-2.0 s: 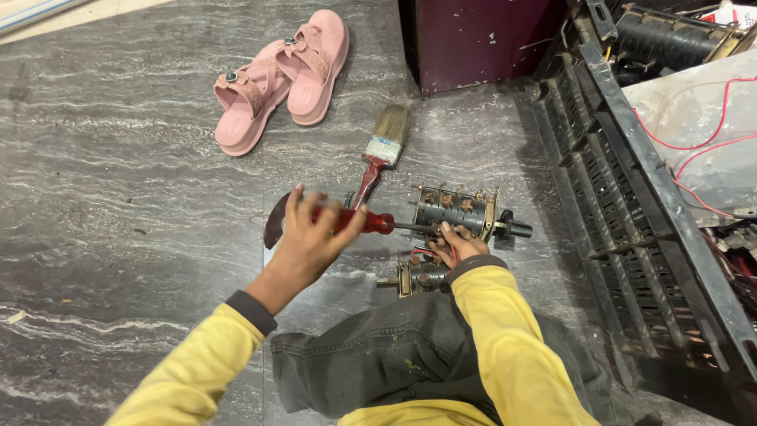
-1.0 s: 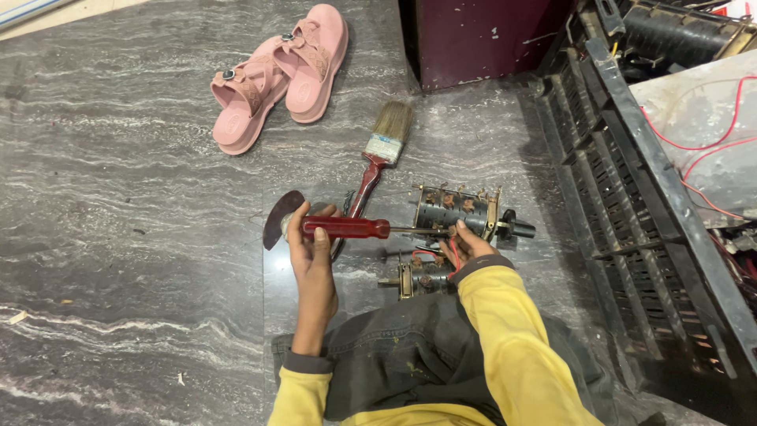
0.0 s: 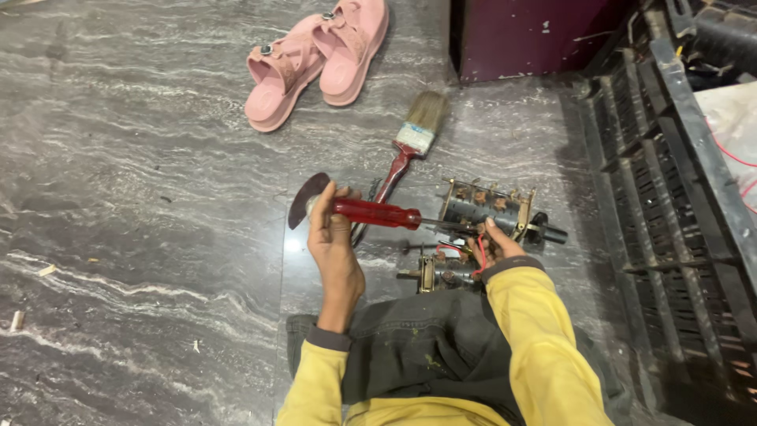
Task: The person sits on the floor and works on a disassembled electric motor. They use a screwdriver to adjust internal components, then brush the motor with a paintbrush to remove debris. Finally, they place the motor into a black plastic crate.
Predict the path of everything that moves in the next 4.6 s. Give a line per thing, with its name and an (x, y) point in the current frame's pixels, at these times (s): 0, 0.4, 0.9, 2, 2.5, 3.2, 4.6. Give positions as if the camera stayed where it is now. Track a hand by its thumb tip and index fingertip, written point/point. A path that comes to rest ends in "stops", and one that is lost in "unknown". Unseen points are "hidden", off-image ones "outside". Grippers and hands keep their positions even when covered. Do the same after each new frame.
left hand: (341, 211)/(333, 185) (337, 203)/(340, 180) (338, 206)/(337, 184) (339, 205)/(336, 189) (336, 205)/(341, 187) (365, 217)/(365, 204) (370, 205)/(370, 188)

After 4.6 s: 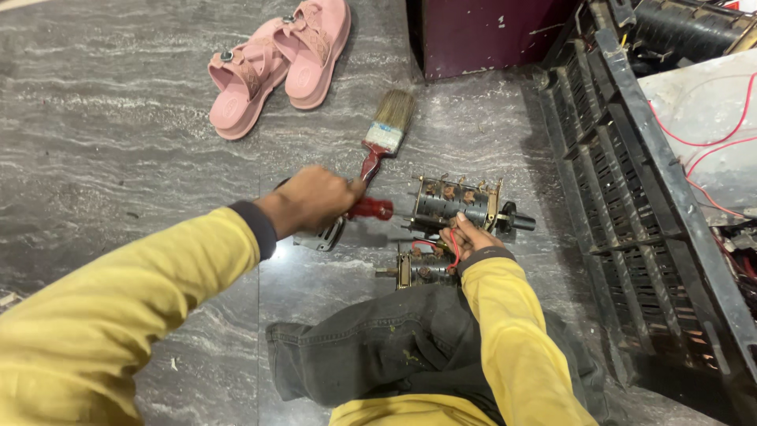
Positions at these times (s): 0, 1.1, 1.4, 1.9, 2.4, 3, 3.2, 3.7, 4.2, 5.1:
red-handled screwdriver: (376, 209) (383, 208) (383, 202) (391, 195) (387, 199) (385, 204) (385, 201) (394, 194) (389, 202) (409, 202)
large black cylindrical motor: (458, 205) (463, 202) (467, 199) stops
left hand: (347, 207)/(346, 190) (352, 202)/(378, 186) (363, 218)/(366, 195) (365, 199)/(371, 190) (373, 201)/(377, 182) (379, 213)/(379, 202) (375, 195)/(378, 182) (383, 210)/(388, 197) (393, 199)/(397, 185) (399, 227)/(388, 212)
right hand: (462, 216)/(455, 225) (467, 213)/(457, 221) (469, 211)/(461, 221) (468, 212)/(461, 220) (468, 211)/(463, 220) (467, 212)/(463, 220) (468, 209)/(463, 218) (472, 205)/(466, 212) (473, 202)/(466, 210) (470, 206)/(459, 219)

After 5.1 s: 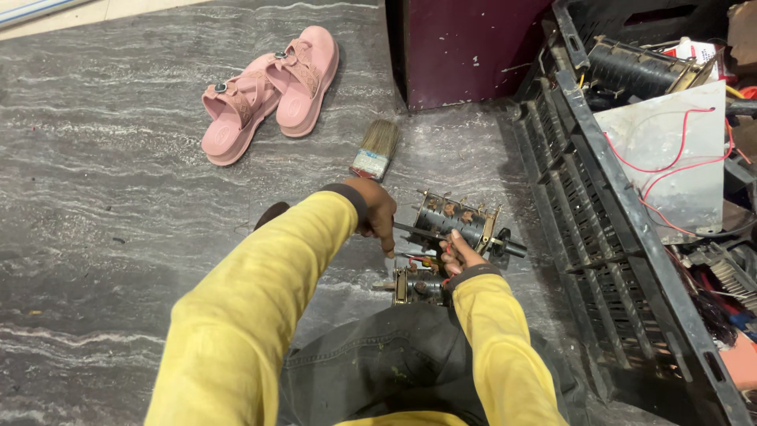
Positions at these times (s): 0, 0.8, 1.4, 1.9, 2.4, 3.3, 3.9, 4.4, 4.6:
red-handled screwdriver: (395, 225) (378, 227) (399, 233) (380, 229) (406, 229) (404, 235) (375, 240) (354, 247) (360, 245)
left hand: (386, 250)/(376, 236) (381, 227)/(390, 207) (389, 249)/(380, 239) (386, 228)/(391, 206) (387, 245)/(381, 238) (401, 246)/(409, 223) (401, 241)/(406, 220) (366, 247)/(383, 218) (364, 246)/(377, 218)
right hand: (455, 229)/(445, 241) (455, 228)/(449, 238) (456, 232)/(449, 243) (460, 231)/(453, 238) (463, 230)/(453, 241) (462, 227)/(451, 241) (467, 230)/(459, 231) stops

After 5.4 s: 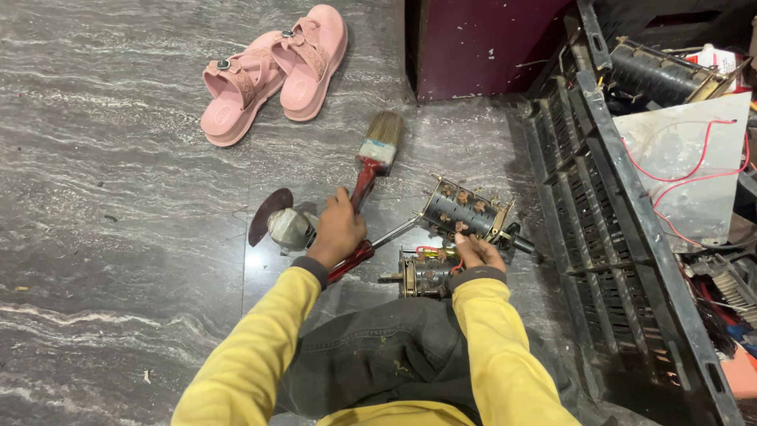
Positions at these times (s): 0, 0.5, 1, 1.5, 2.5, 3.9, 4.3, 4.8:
paintbrush with red handle: (374, 161) (364, 156) (373, 163) (377, 186) (403, 243) (352, 216) stops
small black cylindrical motor: (426, 277) (426, 277) (426, 277) (426, 277) (426, 277) (421, 269) (434, 255) (435, 258)
left hand: (358, 216)/(347, 194) (364, 134)/(345, 119) (391, 154)/(375, 150) (388, 183)/(386, 155) (415, 251)/(424, 217) (412, 286)/(384, 237) (418, 267)/(402, 213) (427, 251)/(405, 213)
right hand: (460, 239)/(471, 237) (465, 238)/(530, 237) (447, 238)/(506, 231) (488, 235)/(536, 231) (476, 240)/(508, 238) (440, 243)/(452, 263) (470, 224)/(451, 233) (467, 239)/(452, 253)

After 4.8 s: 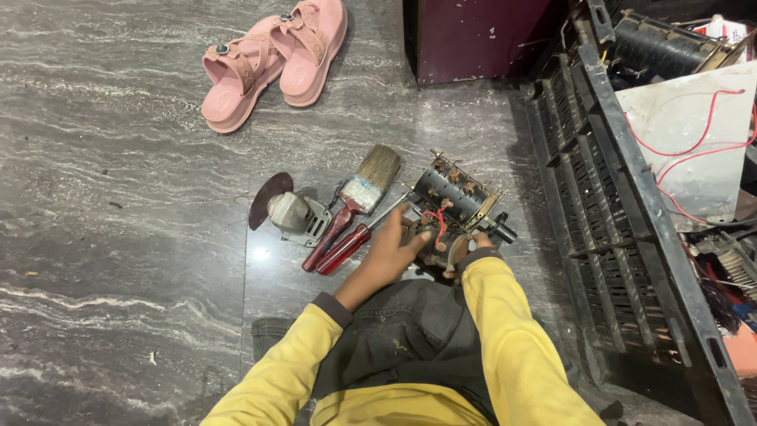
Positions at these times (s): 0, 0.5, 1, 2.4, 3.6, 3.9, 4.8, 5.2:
paintbrush with red handle: (354, 204) (354, 204) (354, 204) (354, 204) (374, 172) (395, 202) (361, 219) (375, 213)
small black cylindrical motor: (438, 245) (433, 241) (420, 238) (419, 249) (432, 239) stops
left hand: (429, 238)/(407, 200) (423, 230)/(413, 191) (277, 203)/(252, 173) (82, 391)/(62, 393) (349, 208)/(334, 178) (377, 233)/(364, 205) (344, 243)/(330, 224) (358, 242)/(344, 219)
right hand: (471, 228)/(455, 242) (449, 233)/(448, 240) (443, 231)/(455, 226) (442, 244)/(455, 239) (455, 214)/(469, 209) (436, 226)/(472, 209) (439, 231)/(491, 200) (439, 232)/(479, 200)

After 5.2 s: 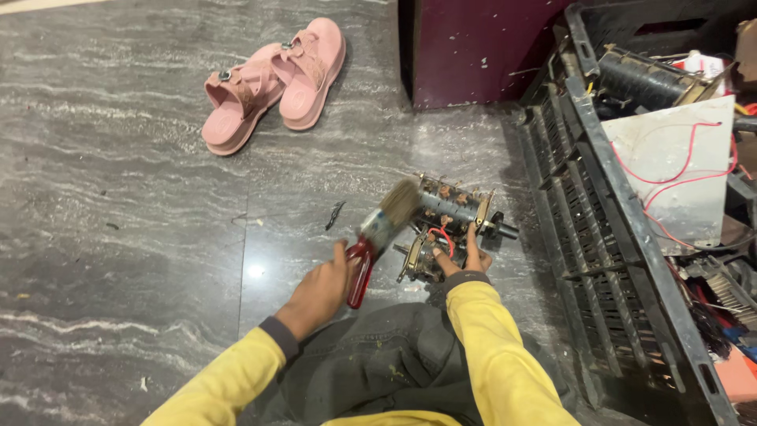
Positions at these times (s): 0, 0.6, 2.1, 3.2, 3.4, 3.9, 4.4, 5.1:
paintbrush with red handle: (371, 233) (360, 246) (376, 195) (438, 145) (422, 155) (414, 147) (317, 202) (326, 207)
left hand: (354, 262)/(341, 238) (348, 269)/(334, 237) (329, 219)/(370, 187) (428, 153)/(451, 136) (413, 161)/(444, 135) (393, 156)/(413, 126) (306, 220)/(293, 198) (523, 243)/(537, 206)
right hand: (435, 251)/(475, 220) (436, 247)/(471, 220) (439, 249)/(468, 220) (432, 248)/(459, 221) (430, 250)/(459, 221) (433, 248)/(463, 219) (437, 251)/(462, 216) (519, 247)/(505, 236)

